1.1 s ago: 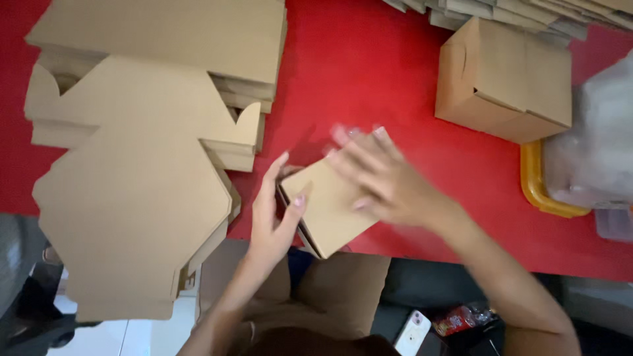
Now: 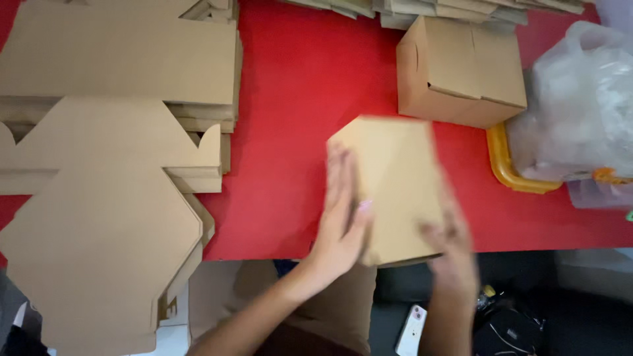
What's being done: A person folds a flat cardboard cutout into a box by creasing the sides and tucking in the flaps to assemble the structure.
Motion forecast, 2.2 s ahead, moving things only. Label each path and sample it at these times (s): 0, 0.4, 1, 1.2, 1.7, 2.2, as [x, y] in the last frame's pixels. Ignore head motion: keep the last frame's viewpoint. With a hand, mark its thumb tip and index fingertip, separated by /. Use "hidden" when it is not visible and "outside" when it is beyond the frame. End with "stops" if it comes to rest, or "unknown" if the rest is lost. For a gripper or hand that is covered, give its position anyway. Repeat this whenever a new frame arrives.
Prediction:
folded brown cardboard box: [389, 190] [508, 57] [501, 49] [498, 53] [537, 55] [535, 50]
left hand: [367, 201]/[349, 154] [486, 51]/[481, 21] [469, 113]/[452, 57] [468, 111]/[452, 62] [497, 107]/[497, 68] [471, 168]/[466, 148]
right hand: [417, 222]/[443, 175] [601, 45]/[571, 34] [499, 89]/[524, 53] [497, 81]/[515, 52] [552, 79]/[564, 52] [551, 78]/[556, 52]

